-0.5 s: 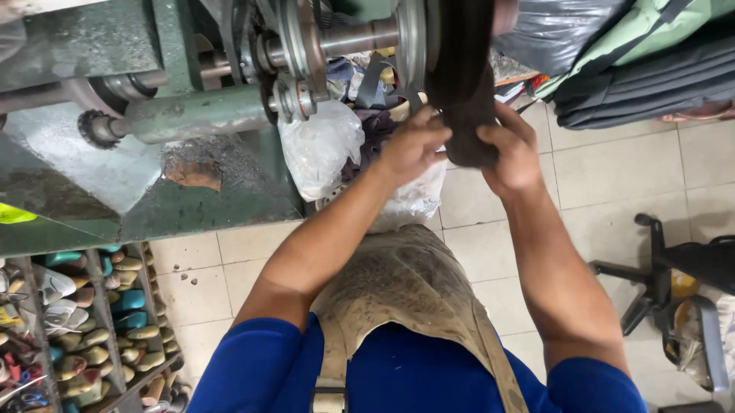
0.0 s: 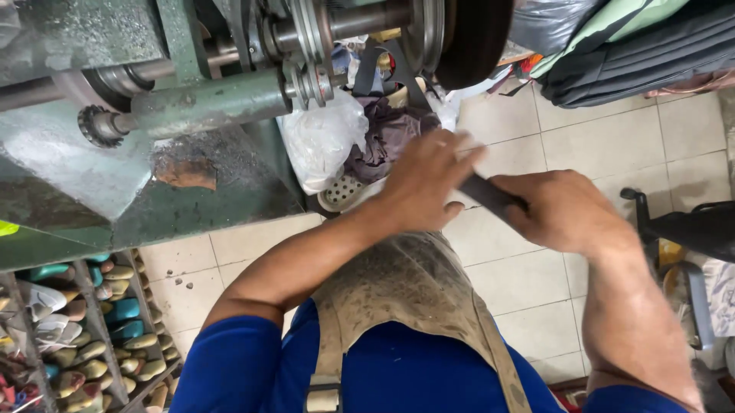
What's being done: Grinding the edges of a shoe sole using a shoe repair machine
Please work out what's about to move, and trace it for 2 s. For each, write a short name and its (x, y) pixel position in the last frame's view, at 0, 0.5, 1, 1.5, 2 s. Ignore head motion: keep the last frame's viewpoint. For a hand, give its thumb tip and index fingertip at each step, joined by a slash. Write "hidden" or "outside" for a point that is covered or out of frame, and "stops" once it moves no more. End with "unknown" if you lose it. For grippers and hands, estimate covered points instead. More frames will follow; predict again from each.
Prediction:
dark brown shoe sole: (477, 184) (455, 110) (497, 109) (482, 141) (396, 244)
left hand: (464, 208)/(485, 148) (456, 114)/(453, 98) (474, 153)/(472, 99) (456, 162)/(452, 118) (364, 266)/(383, 216)
right hand: (506, 204)/(487, 204) (485, 143)/(480, 130) (534, 151)/(526, 129) (513, 204)/(510, 173) (389, 306)/(402, 278)

